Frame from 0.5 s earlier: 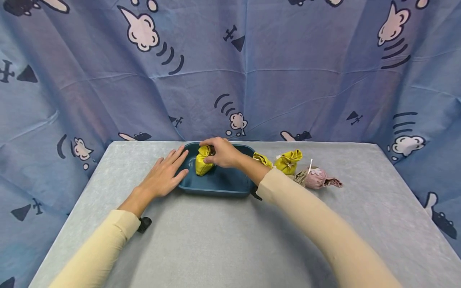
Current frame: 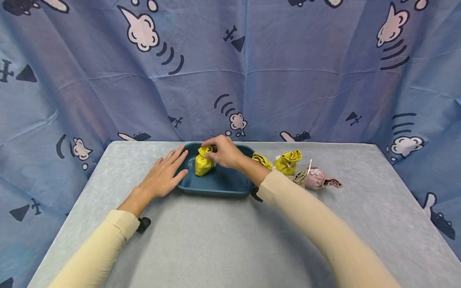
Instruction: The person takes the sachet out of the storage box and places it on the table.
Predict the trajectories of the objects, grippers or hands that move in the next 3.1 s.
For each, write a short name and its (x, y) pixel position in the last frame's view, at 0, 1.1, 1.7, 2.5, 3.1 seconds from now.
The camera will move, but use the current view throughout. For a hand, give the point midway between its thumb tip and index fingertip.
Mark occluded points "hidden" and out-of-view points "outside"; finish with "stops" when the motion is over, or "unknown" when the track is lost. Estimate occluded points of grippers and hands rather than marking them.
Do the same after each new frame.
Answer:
yellow drawstring sachet: (204, 163) (217, 160) (238, 167) (265, 185) (280, 193)
right hand: (211, 151) (221, 145) (244, 150) (276, 171) (288, 177)

